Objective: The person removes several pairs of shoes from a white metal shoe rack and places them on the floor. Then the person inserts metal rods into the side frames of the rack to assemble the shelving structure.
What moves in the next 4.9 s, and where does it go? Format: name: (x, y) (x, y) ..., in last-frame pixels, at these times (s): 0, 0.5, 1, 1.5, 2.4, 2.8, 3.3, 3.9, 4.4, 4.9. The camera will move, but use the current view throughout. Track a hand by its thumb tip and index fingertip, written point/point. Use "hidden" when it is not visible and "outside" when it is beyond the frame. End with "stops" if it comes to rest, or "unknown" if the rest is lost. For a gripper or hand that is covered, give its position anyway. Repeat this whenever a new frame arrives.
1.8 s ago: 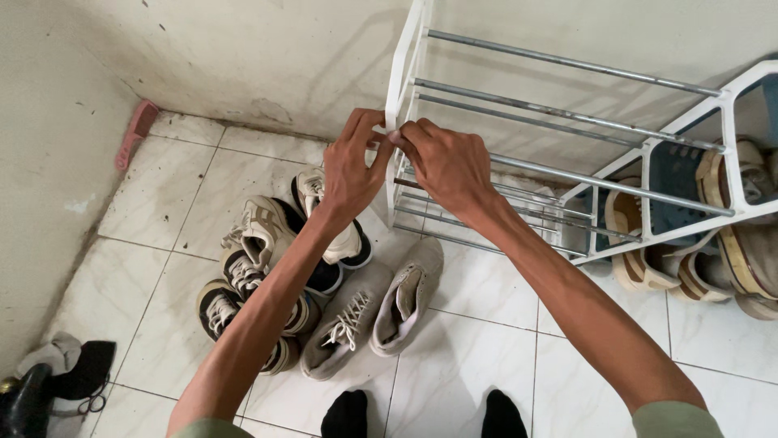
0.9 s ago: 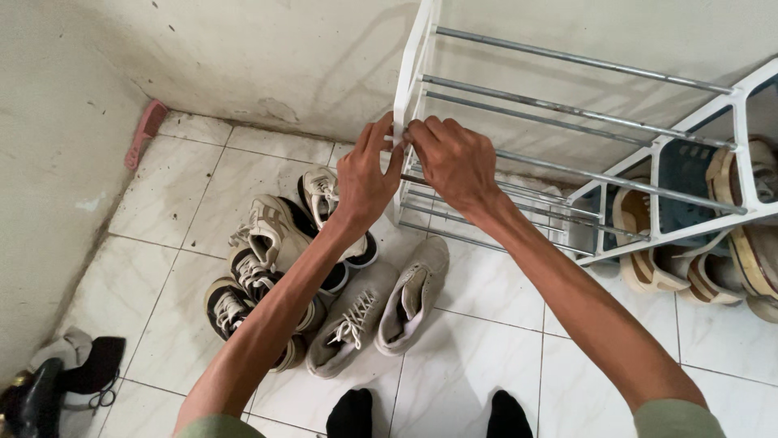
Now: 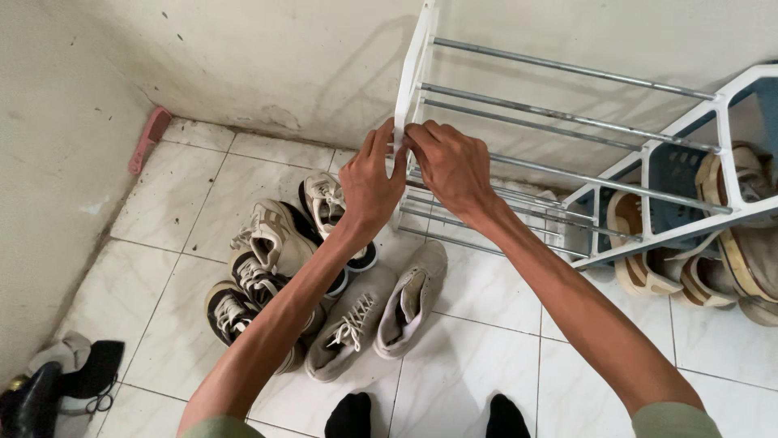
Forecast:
gray metal rod: (563, 174) (559, 170) (559, 172) (564, 172) (572, 174) (568, 173) (561, 174) (557, 173) (566, 178) (511, 187)
left hand: (401, 149)/(394, 119) (400, 149)/(389, 122) (396, 148)/(389, 119) (401, 148)/(391, 121) (406, 145)/(397, 115) (403, 146)/(395, 116) (399, 149)/(390, 111) (402, 151)/(390, 125) (447, 167)/(455, 151) (547, 200)/(565, 182)
right hand: (409, 141)/(409, 136) (411, 147)/(407, 136) (405, 139)/(406, 135) (410, 142)/(415, 139) (410, 135)/(410, 144) (414, 145)/(414, 134) (406, 149)/(407, 145) (410, 148)/(417, 138) (463, 171)/(465, 158) (567, 214)/(577, 187)

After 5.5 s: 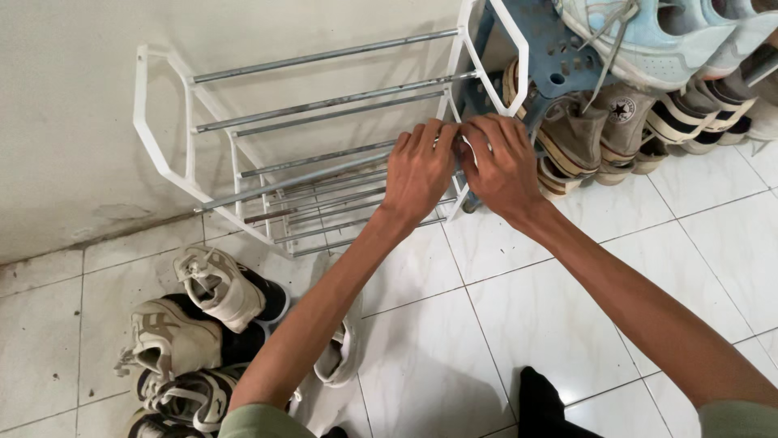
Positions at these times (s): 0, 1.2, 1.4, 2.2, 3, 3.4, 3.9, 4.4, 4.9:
gray metal rod: (334, 170) (381, 170) (387, 162) (380, 161) (372, 160) (372, 167) (376, 168) (375, 163) (371, 163)
left hand: (444, 146)/(453, 129) (515, 123)/(512, 118) (521, 121)/(522, 112) (521, 117)/(524, 107) (512, 120)/(518, 107) (514, 121)/(519, 110) (509, 124)/(522, 106) (516, 114)/(517, 112) (513, 121)/(524, 109)
right hand: (469, 146)/(466, 129) (510, 130)/(527, 103) (513, 129)/(530, 102) (519, 124)/(536, 100) (512, 123)/(530, 103) (514, 125)/(531, 101) (515, 126)/(533, 100) (513, 125)/(531, 103) (513, 126)/(531, 106)

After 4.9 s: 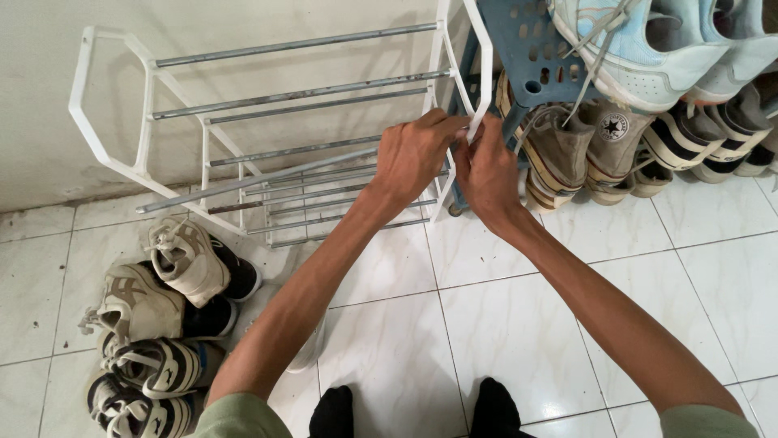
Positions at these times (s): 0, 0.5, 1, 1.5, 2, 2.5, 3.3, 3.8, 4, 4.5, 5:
gray metal rod: (301, 169) (329, 196) (341, 191) (385, 207) (459, 220) (456, 235) (471, 242) (476, 241) (477, 232) stops
left hand: (453, 137)/(465, 124) (454, 140)/(447, 138) (447, 169)/(444, 160) (407, 211)/(407, 201) (421, 229)/(423, 219) (413, 238)/(424, 232) (430, 244)/(443, 231) (427, 244)/(438, 231) (419, 239)/(427, 229) (371, 209)/(375, 202) (260, 185)/(259, 175)
right hand: (459, 140)/(476, 121) (458, 143)/(478, 117) (465, 159)/(471, 150) (464, 201)/(465, 189) (511, 218)/(502, 213) (497, 229)/(491, 223) (493, 233)/(491, 231) (482, 234)/(486, 229) (468, 231)/(470, 226) (387, 208)/(396, 209) (276, 196)/(284, 196)

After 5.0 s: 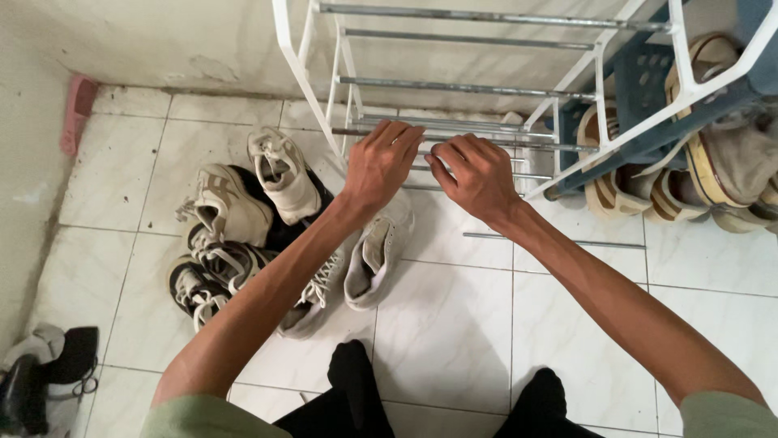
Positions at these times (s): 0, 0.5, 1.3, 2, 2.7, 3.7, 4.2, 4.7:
gray metal rod: (496, 18) (496, 18) outside outside outside outside outside outside
left hand: (416, 141)/(420, 129) (358, 84)/(359, 40) (354, 61)/(341, 4) (343, 55)/(331, 4) (348, 59)/outside (344, 62)/(331, 1) stops
right hand: (431, 157)/(442, 158) (376, 100)/(378, 95) (350, 4)/outside (347, 2)/outside outside/(359, 1) outside outside/(361, 8) outside

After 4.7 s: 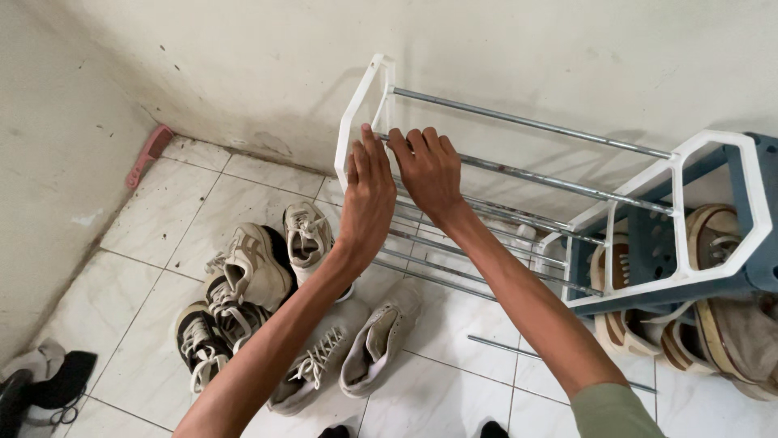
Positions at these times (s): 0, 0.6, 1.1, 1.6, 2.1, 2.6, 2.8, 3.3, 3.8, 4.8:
gray metal rod: (525, 174) (529, 174) (525, 174) (530, 179) (531, 180) (528, 179) (531, 180) (520, 186) (495, 181) (489, 177)
left hand: (371, 185)/(370, 141) (369, 185)/(373, 140) (371, 185)/(373, 139) (372, 188)/(378, 143) (371, 191)/(375, 143) (371, 187)/(373, 141) (371, 186)/(374, 141) (413, 185)/(415, 144) (565, 212)/(581, 199) (626, 213)/(613, 212)
right hand: (392, 142)/(397, 137) (391, 138)/(401, 146) (384, 143)/(389, 139) (389, 144)/(393, 144) (381, 138)/(391, 146) (388, 143)/(392, 143) (387, 142)/(394, 149) (443, 170)/(448, 152) (583, 231)/(596, 199) (627, 265)/(652, 229)

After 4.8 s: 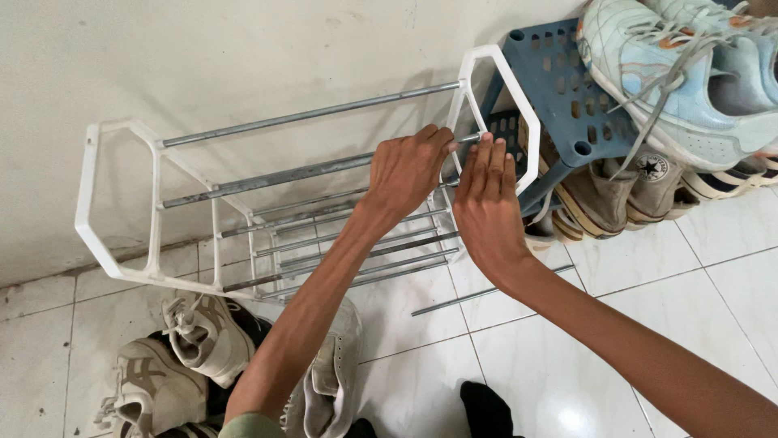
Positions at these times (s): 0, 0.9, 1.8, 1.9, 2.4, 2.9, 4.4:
left hand: (453, 144)/(445, 147) (452, 144)/(439, 138) (334, 176)/(327, 165) (324, 178)/(317, 172) (320, 178)/(312, 175) (312, 172)/(310, 164) (256, 183)/(252, 173)
right hand: (478, 188)/(480, 148) (471, 179)/(479, 150) (359, 177)/(356, 159) (345, 179)/(344, 165) (334, 173)/(345, 174) (327, 172)/(328, 165) (274, 175)/(284, 173)

